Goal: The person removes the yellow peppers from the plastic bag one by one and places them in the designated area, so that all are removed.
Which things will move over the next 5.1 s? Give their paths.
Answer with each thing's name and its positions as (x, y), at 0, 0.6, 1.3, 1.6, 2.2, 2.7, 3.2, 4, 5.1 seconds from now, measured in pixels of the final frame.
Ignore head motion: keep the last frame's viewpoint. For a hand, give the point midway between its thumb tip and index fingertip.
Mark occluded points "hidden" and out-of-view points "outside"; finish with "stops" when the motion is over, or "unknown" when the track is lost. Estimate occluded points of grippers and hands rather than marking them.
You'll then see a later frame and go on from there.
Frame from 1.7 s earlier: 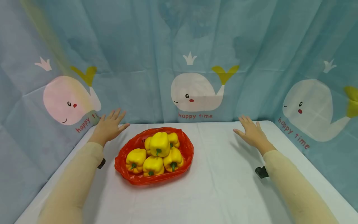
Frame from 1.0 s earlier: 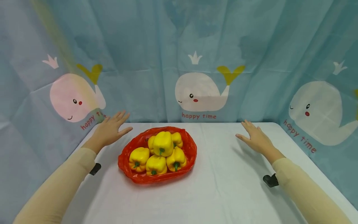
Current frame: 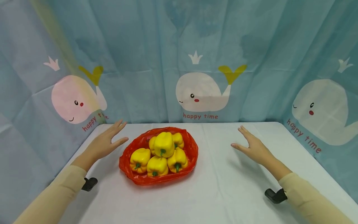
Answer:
yellow bell pepper: (164, 144) (164, 144) (164, 144) (164, 144) (164, 144) (164, 144) (164, 144) (163, 144) (205, 136)
left hand: (122, 132) (124, 136) (128, 138) (130, 140) stops
right hand: (233, 137) (216, 141) (195, 144) (187, 145) (177, 144) (172, 144) (164, 141) (161, 140) (205, 132)

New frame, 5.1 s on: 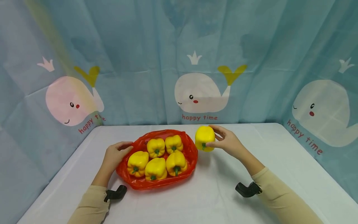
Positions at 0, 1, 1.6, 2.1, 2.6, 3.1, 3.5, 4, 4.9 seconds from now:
yellow bell pepper: (205, 138) (218, 142) (219, 143) (220, 143) (218, 146) stops
right hand: (204, 134) (218, 138) unknown

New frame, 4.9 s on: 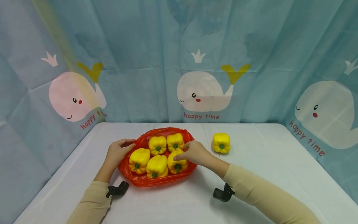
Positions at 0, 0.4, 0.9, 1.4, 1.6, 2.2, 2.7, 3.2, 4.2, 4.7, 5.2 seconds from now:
yellow bell pepper: (177, 162) (177, 162) (177, 162) (178, 161) (178, 156) (194, 143) (214, 142) (232, 141) (249, 140) (248, 141) (247, 142)
right hand: (174, 154) (174, 157) (173, 158) (173, 157) (174, 152) (192, 138) (213, 137) (231, 136) (250, 135) (248, 136) (247, 137)

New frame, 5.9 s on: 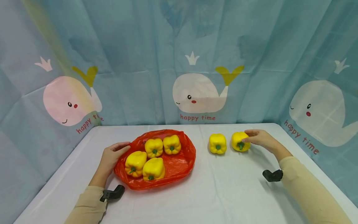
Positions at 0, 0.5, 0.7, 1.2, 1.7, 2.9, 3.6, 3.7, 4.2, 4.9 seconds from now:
yellow bell pepper: (153, 169) (153, 169) (153, 169) (153, 169) (153, 169) (153, 169) (154, 169) (154, 169) (159, 165) (180, 150)
right hand: (241, 136) (241, 128) (236, 128) (212, 136) (184, 144) (156, 167) (152, 167) (152, 166) (157, 163) (181, 147)

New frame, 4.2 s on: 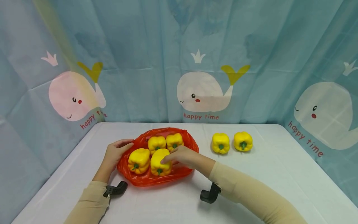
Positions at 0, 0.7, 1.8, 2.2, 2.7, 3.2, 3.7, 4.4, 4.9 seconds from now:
yellow bell pepper: (161, 162) (183, 148) (225, 139) (242, 133) (256, 133) (266, 136) (268, 139) stops
right hand: (160, 161) (184, 145) (227, 136) (244, 131) (258, 131) (267, 135) (272, 137) stops

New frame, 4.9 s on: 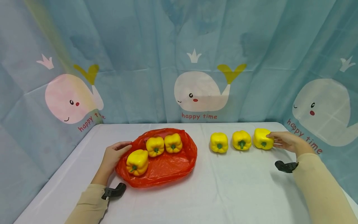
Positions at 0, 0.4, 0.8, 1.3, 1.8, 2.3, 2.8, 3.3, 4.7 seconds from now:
right hand: (269, 136) (269, 135) (273, 125) (256, 119) (226, 126) (199, 137) (172, 148) (154, 153) (140, 158)

